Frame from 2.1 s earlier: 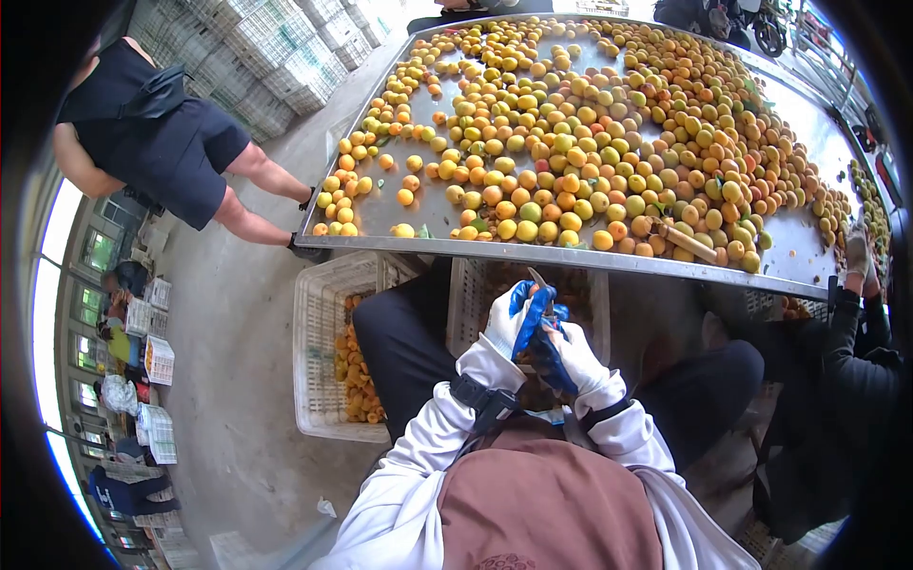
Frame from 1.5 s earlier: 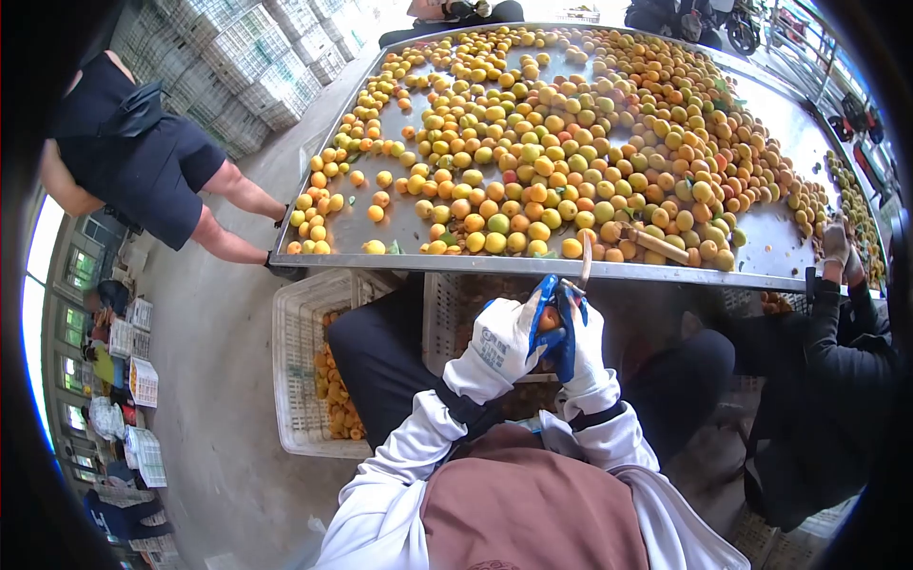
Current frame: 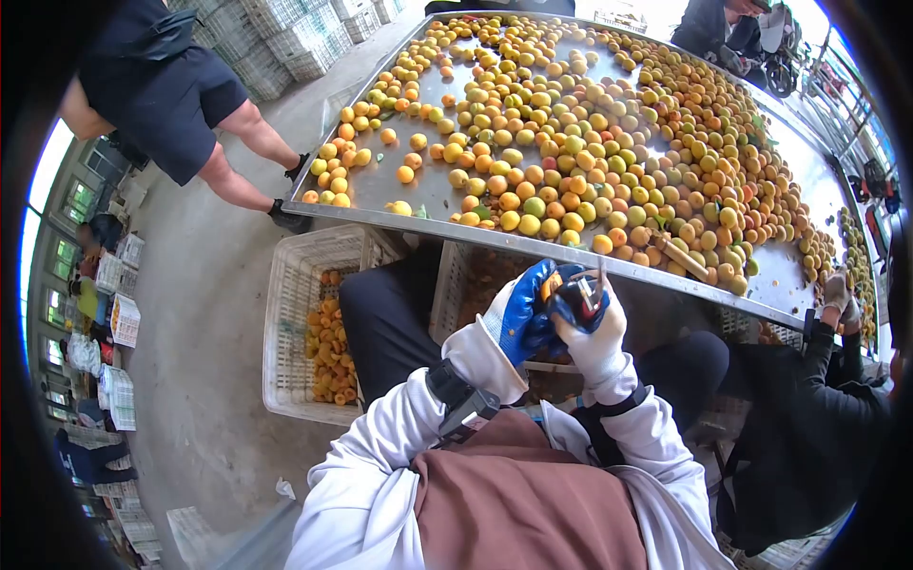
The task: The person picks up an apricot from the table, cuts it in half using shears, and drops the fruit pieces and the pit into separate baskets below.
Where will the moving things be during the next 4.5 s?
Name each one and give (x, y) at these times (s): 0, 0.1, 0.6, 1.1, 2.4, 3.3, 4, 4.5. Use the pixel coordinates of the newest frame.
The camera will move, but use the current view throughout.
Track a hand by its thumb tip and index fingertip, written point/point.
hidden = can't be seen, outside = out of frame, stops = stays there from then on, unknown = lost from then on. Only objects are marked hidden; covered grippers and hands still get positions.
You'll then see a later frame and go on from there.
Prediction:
curved-blade cutting tool with red and black handle: (595, 289) (608, 280) (613, 271) (651, 245) (631, 263) (610, 273) (572, 273) (603, 261)
orange apricot: (552, 288) (553, 288) (568, 294) (514, 285) hidden hidden (506, 273) (519, 276)
left hand: (555, 273)/(574, 272) (557, 276)/(576, 271) (556, 277)/(586, 274) (503, 280)/(528, 267) (555, 285)/(562, 295) (558, 299)/(566, 301) (491, 260)/(518, 261) (509, 260)/(526, 257)
right hand: (549, 311)/(568, 290) (563, 294)/(570, 284) (595, 279)/(578, 276) (633, 241)/(613, 250) (618, 247)/(604, 252) (598, 257)/(581, 267) (547, 272)/(550, 271) (581, 258)/(570, 267)

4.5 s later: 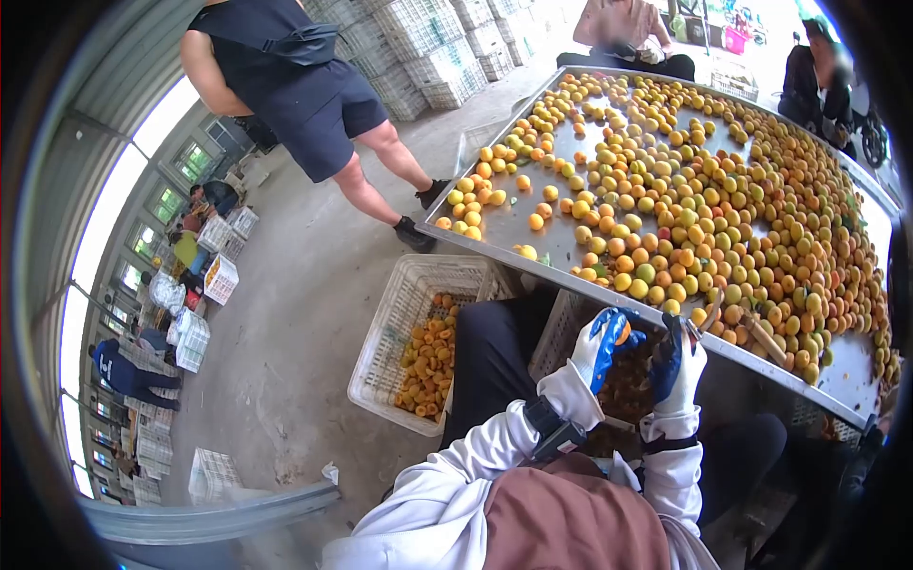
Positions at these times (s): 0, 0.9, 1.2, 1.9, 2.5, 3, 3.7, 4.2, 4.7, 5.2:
curved-blade cutting tool with red and black handle: (695, 331) (664, 347) (671, 347) (670, 361) (694, 361) (718, 358) (752, 344) (753, 335) (752, 343) (728, 324)
orange apricot: (622, 332) (386, 329) hidden hidden hidden hidden hidden hidden hidden hidden
handful of yellow-orange apricots: hidden hidden hidden hidden (486, 171) (486, 171) (486, 171) (506, 151) (493, 165) (524, 210)
left hand: (616, 317)/(631, 317) (362, 316)/(363, 306) (359, 362)/(366, 359) (362, 372)/(373, 364) (210, 297)/(218, 297) (358, 191)/(359, 190) (488, 185)/(475, 168) (514, 160)/(508, 142) (505, 170)/(498, 157) (536, 215)/(532, 202)
right hand: (677, 325)/(666, 332) (659, 343)/(643, 342) (667, 345)/(654, 342) (662, 357)/(650, 357) (683, 360)/(673, 355) (712, 357)/(696, 351) (745, 342)/(732, 329) (751, 336)/(731, 334) (731, 346)/(734, 338) (722, 329)/(717, 322)

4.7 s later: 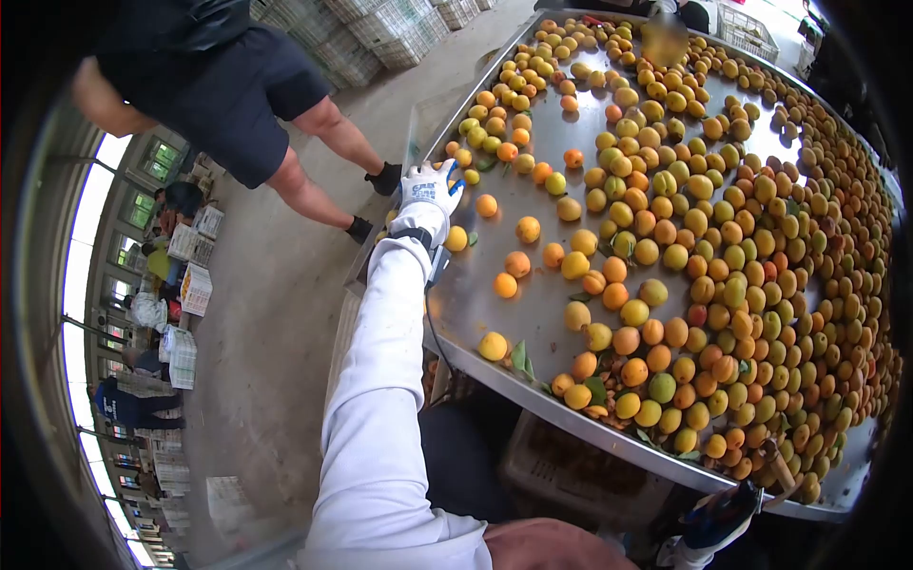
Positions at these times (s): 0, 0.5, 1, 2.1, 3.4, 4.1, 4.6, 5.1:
curved-blade cutting tool with red and black handle: (760, 499) (744, 482) (739, 492) (669, 505) (639, 558) (647, 564) (663, 536) (640, 521)
orange apricot: hidden hidden (473, 292) (502, 317) (636, 550) (643, 556) (668, 515) (653, 491)
handful of yellow-orange apricots: (442, 174) (487, 260) (506, 312) hidden hidden hidden hidden hidden
left hand: (459, 186)/(448, 163) (504, 281)/(498, 252) (420, 238)/(407, 214) (499, 364)/(509, 305) outside/(666, 567) outside (661, 565)/(688, 524) (644, 514)/(654, 514)
right hand: (738, 496)/(746, 482) (733, 492)/(732, 471) (719, 497)/(726, 473) (653, 512)/(654, 497) (619, 569)/(624, 565) outside/(627, 564) (640, 546)/(643, 534) (622, 530)/(618, 523)

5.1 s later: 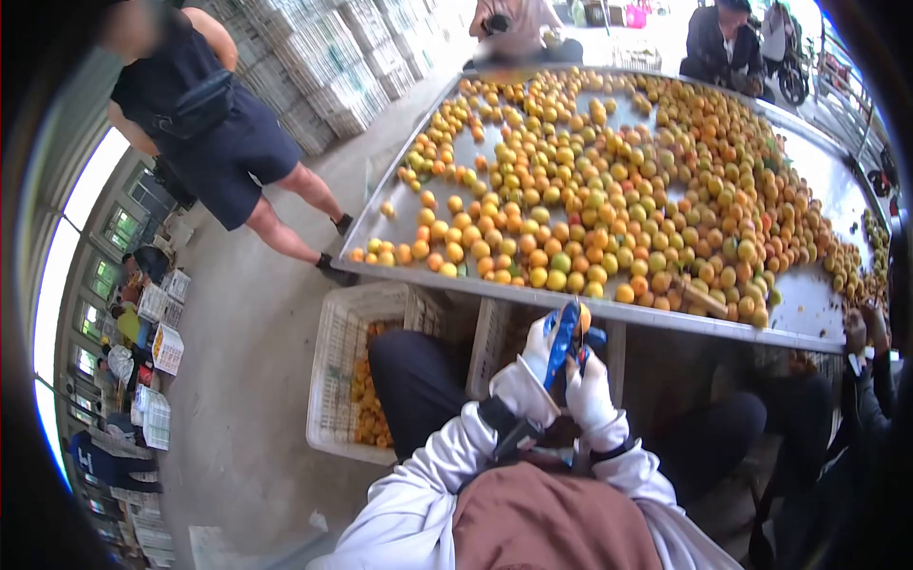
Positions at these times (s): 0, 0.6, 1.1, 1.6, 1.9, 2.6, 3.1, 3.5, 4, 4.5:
curved-blade cutting tool with red and black handle: (582, 346) (582, 346) (580, 346) (610, 334) (610, 340) (563, 349) (598, 337) (670, 319) (660, 322) (647, 316)
orange apricot: (579, 318) (582, 326) (580, 328) (584, 353) (568, 342) (550, 337) (548, 347) (577, 368) (577, 361) (567, 345)
left hand: (568, 309)/(583, 320) (575, 304)/(582, 318) (569, 308)/(580, 321) (597, 362)/(592, 331) (544, 310)/(569, 320) (534, 321)/(567, 329) (526, 316)/(560, 318) (570, 333)/(594, 355) (572, 333)/(578, 355) (563, 339)/(570, 349)
right hand: (571, 358)/(565, 355) (569, 353)/(565, 350) (571, 356)/(560, 360) (601, 343)/(588, 349) (589, 356)/(581, 349) (551, 363)/(563, 338) (578, 347)/(582, 332) (660, 307)/(642, 301) (652, 305)/(633, 308) (637, 300)/(623, 313)

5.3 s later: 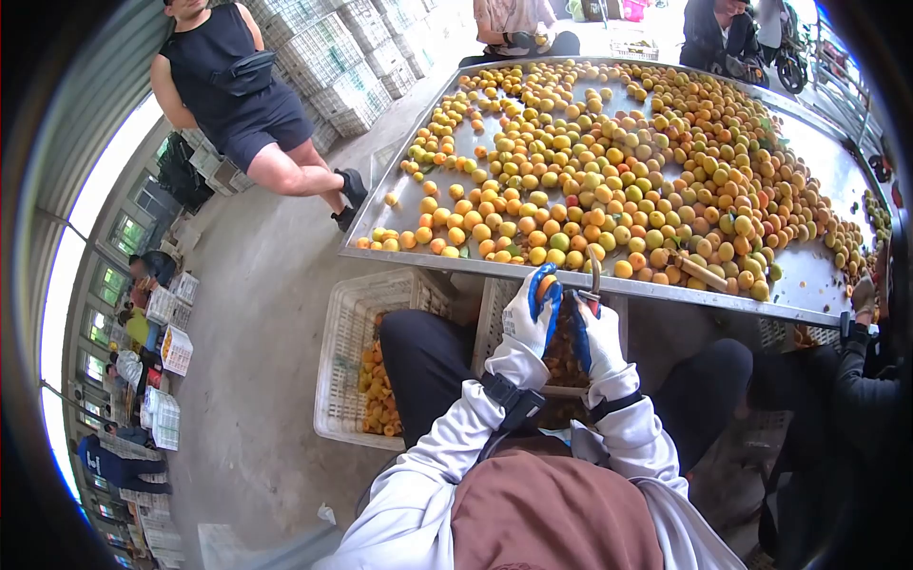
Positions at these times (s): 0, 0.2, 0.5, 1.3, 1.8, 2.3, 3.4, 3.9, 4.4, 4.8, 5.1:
curved-blade cutting tool with red and black handle: (593, 296) (586, 300) (589, 306) (601, 298) (600, 299) (574, 304) stops
orange apricot: (548, 288) (562, 295) (563, 297) (558, 300) (349, 290) hidden hidden hidden hidden hidden hidden
orange apricot: (472, 219) (472, 219) (472, 219) (472, 219) (472, 219) hidden (537, 254) (556, 273) (564, 274) (569, 280) (569, 283)
left hand: (555, 287)/(549, 271) (561, 298)/(556, 273) (568, 304)/(569, 276) (552, 288)/(561, 284) (362, 278)/(355, 265) (467, 227)/(472, 204) (541, 265)/(539, 234) (558, 285)/(555, 254) (567, 277)/(566, 254) (562, 273)/(572, 272) (567, 279)/(572, 274)
right hand: (574, 298)/(567, 305) (567, 309)/(560, 311) (568, 316)/(562, 318) (581, 307)/(581, 295) (582, 305)/(585, 299) (559, 316)/(564, 308) (562, 322)/(559, 309) stops

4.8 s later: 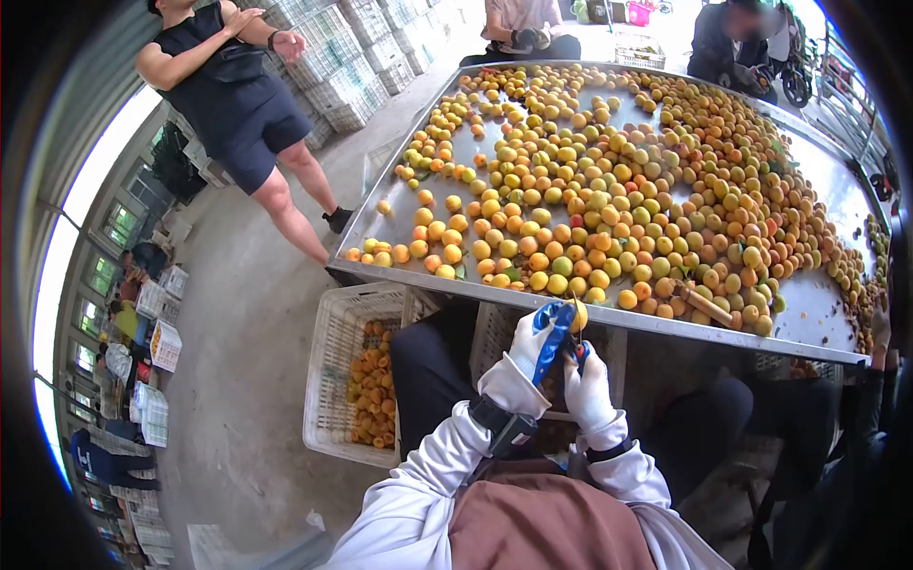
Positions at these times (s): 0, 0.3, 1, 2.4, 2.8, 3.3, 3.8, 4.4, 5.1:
curved-blade cutting tool with red and black handle: (579, 342) (578, 344) (575, 347) (623, 340) (623, 340) (663, 343) (652, 341) (644, 348) (596, 344)
orange apricot: (573, 316) (571, 320) (549, 329) (566, 341) (549, 358) (589, 378) (583, 372) (575, 366) (579, 346)
left hand: (567, 311)/(577, 308) (572, 316)/(577, 309) (580, 316)/(584, 325) (533, 320)/(560, 315) (549, 343)/(567, 342) (586, 353)/(598, 369) (584, 358)/(592, 363) (567, 339)/(579, 359) (572, 340)/(575, 331)
right hand: (568, 357)/(567, 350) (565, 358)/(564, 347) (570, 351)/(556, 356) (595, 351)/(597, 335) (601, 345)/(593, 339) (651, 329)/(639, 336) (636, 333)/(620, 337) (633, 339)/(619, 355) (576, 354)/(575, 345)

